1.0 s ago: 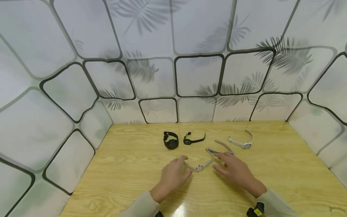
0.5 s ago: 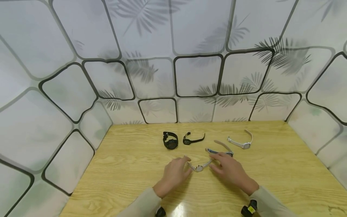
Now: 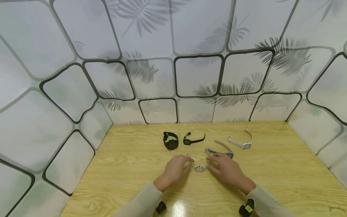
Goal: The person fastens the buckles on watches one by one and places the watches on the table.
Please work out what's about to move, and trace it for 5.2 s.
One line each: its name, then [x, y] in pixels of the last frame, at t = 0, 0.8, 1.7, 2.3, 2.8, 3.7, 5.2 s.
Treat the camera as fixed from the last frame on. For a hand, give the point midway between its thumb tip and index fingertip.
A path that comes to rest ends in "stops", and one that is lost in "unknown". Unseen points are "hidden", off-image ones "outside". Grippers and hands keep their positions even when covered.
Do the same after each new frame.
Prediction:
white watch with round face: [200, 168] [200, 168] [199, 166] [199, 163] [200, 161] [199, 162] [198, 165]
left hand: [192, 165] [193, 165] [193, 163] [193, 154] [194, 151] [194, 152] [192, 149]
right hand: [206, 163] [207, 163] [208, 160] [207, 156] [208, 151] [208, 147] [206, 151]

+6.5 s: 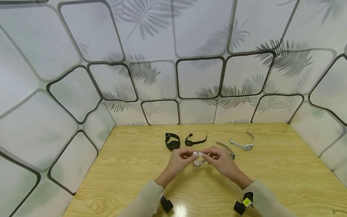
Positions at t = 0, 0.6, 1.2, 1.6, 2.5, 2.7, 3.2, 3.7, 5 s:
white watch with round face: [197, 162] [197, 163] [197, 163] [197, 163] [193, 156] [193, 155] [192, 157] stops

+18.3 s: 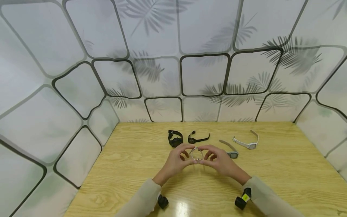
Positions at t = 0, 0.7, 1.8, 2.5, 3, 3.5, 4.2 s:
left hand: [196, 154] [196, 156] [196, 158] [194, 155] [184, 148] [174, 141] [172, 139]
right hand: [198, 155] [196, 156] [195, 157] [196, 153] [192, 145] [182, 140] [177, 139]

